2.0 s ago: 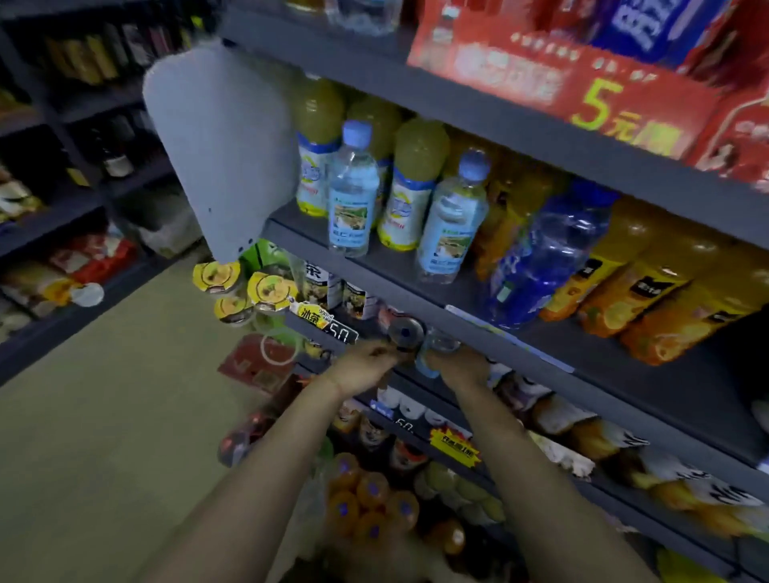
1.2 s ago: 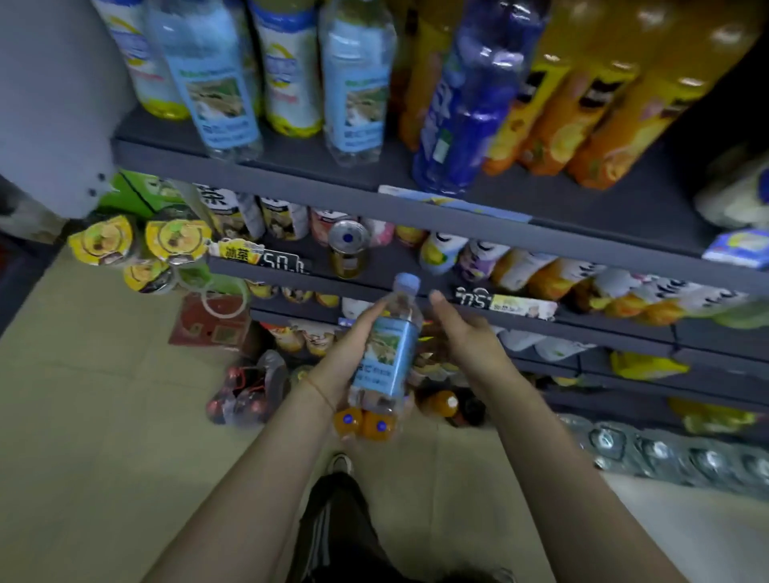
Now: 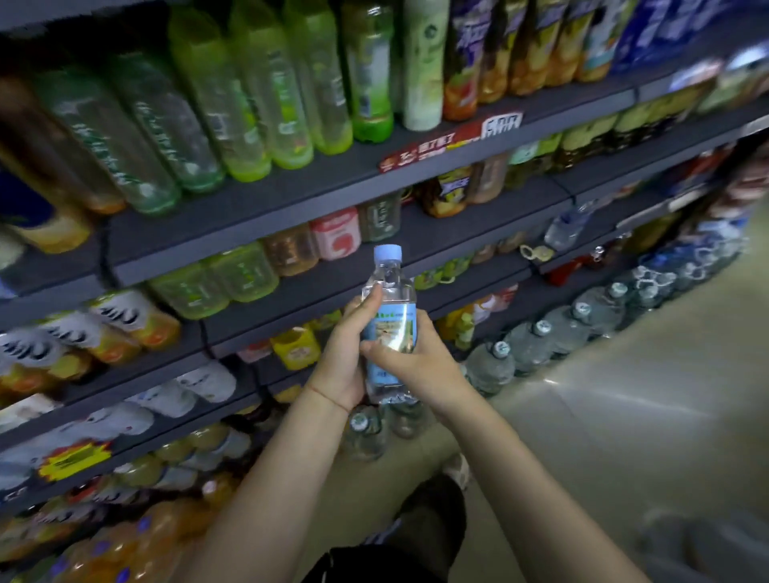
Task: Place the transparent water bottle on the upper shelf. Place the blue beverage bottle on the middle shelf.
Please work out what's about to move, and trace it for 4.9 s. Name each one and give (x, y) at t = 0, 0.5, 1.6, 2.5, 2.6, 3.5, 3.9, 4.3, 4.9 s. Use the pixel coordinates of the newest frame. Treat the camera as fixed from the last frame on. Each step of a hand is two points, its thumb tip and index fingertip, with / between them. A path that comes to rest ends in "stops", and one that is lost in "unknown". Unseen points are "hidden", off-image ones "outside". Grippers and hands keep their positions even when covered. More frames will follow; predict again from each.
clear water bottle with light blue label: (389, 327) (704, 68) outside outside outside outside outside hidden hidden
left hand: (383, 291)/(406, 297) (694, 53)/(684, 73) outside outside outside outside outside outside (503, 278)/(505, 263)
right hand: (364, 349)/(384, 320) (641, 97)/(645, 99) outside outside outside outside outside outside (507, 231)/(507, 236)

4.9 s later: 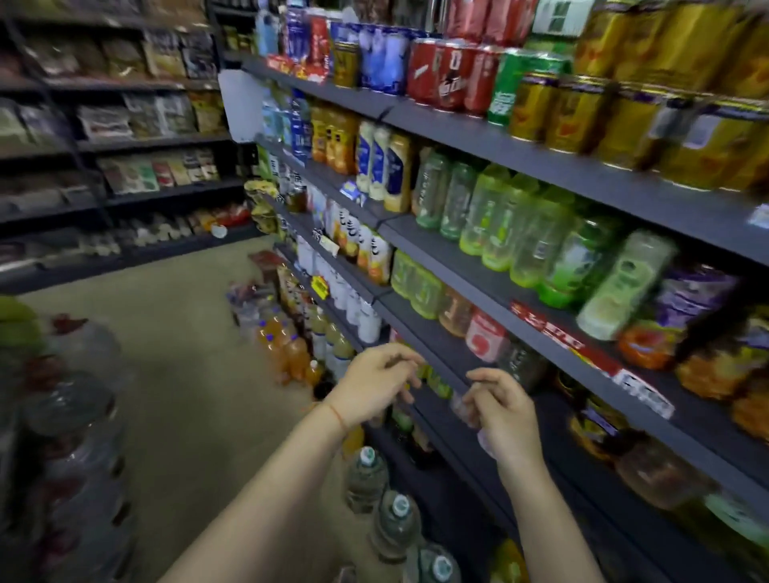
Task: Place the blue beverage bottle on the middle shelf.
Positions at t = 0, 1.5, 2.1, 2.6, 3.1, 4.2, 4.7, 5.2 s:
dark blue beverage bottle: (300, 125) (268, 91) (261, 86) (224, 114) (250, 138) outside hidden hidden
left hand: (408, 363)/(425, 367) (292, 129)/(289, 124) (294, 130)/(293, 113) (262, 157)/(273, 159) (312, 186)/(331, 206) outside outside outside
right hand: (477, 388)/(466, 383) (298, 140)/(304, 128) (285, 141)/(299, 123) (251, 179)/(260, 181) (293, 195)/(290, 217) outside outside outside

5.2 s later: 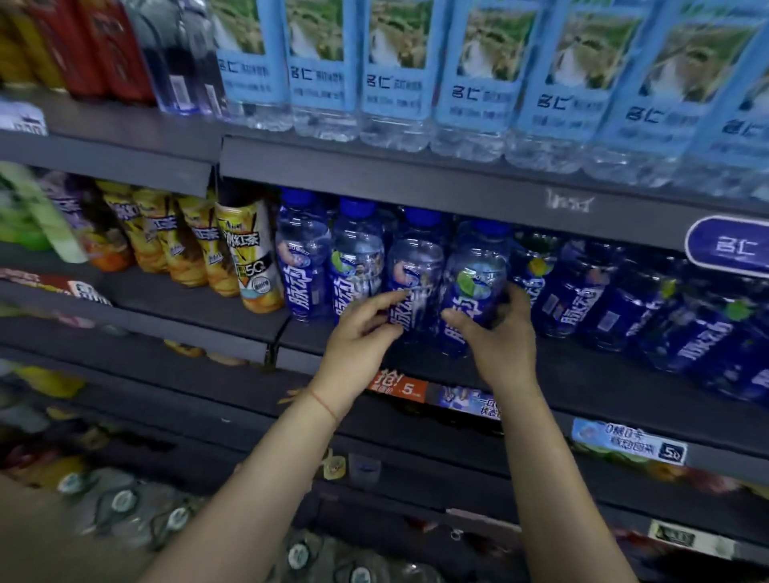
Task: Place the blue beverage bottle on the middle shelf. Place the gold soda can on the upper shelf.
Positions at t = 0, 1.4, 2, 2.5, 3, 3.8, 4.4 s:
left hand: (396, 324)/(410, 290) outside outside outside outside outside outside
right hand: (444, 309)/(488, 285) outside outside outside outside outside outside

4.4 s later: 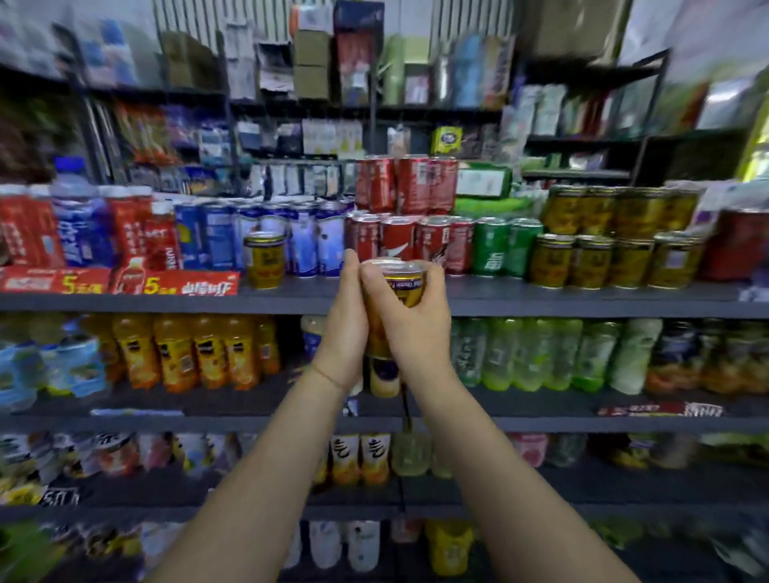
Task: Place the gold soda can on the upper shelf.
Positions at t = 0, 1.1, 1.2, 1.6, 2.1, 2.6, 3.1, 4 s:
gold soda can: (394, 303) (718, 189) (700, 196) (666, 209) stops
left hand: (357, 250)/(400, 267) (697, 253)/(685, 214) (690, 267)/(680, 232) (683, 266)/(675, 234) (685, 267)/(677, 233) (663, 262)/(632, 244) (657, 265)/(635, 243) (372, 269)/(364, 260)
right hand: (366, 270)/(392, 268) (717, 169)/(726, 160) (701, 173)/(706, 163) (673, 188)/(679, 185) (660, 204)/(685, 192) (645, 199)/(645, 186) (638, 195)/(653, 180) (429, 245)/(426, 252)

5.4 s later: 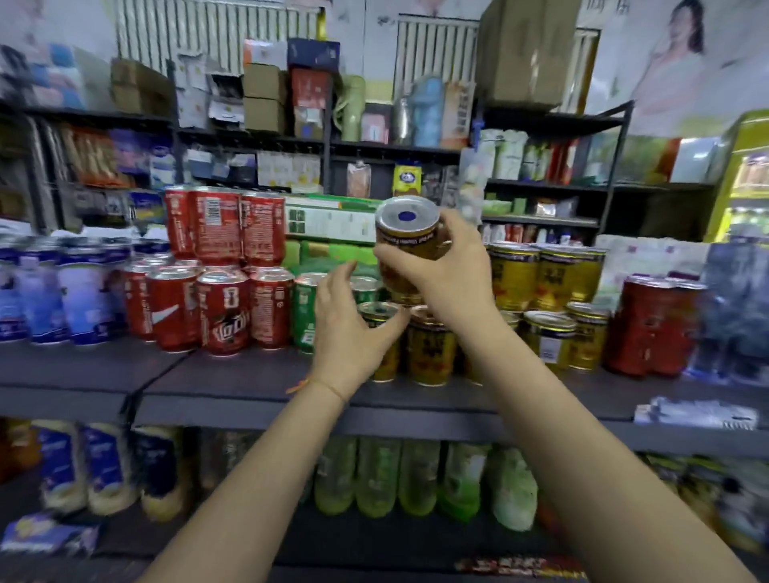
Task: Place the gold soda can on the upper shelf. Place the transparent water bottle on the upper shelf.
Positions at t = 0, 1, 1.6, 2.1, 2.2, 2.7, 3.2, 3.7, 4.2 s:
gold soda can: (407, 248) (383, 277) hidden hidden hidden hidden hidden hidden hidden
left hand: (408, 311)/(356, 267) (404, 338)/(352, 296) outside outside outside outside outside outside outside
right hand: (374, 244)/(410, 218) (405, 296)/(417, 266) outside outside outside outside outside outside outside

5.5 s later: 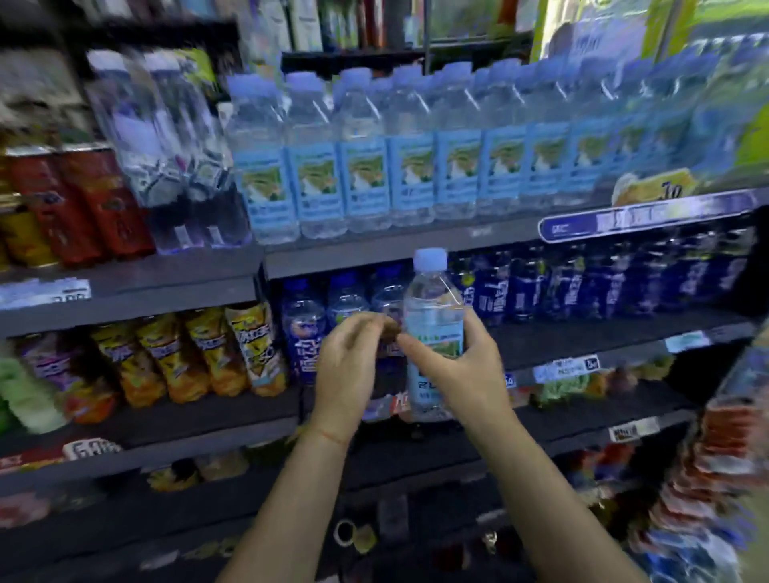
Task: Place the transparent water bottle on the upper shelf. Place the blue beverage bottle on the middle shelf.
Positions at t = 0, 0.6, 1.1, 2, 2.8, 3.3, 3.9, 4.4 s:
clear water bottle with light blue label: (433, 337) (621, 146) (669, 92) (665, 123) hidden hidden hidden hidden
left hand: (373, 319)/(397, 327) (559, 179)/(565, 183) (602, 184)/(587, 130) (613, 221)/(588, 186) unknown
right hand: (399, 340)/(419, 317) (593, 154)/(610, 131) (665, 91)/(663, 62) (668, 147)/(672, 124) unknown

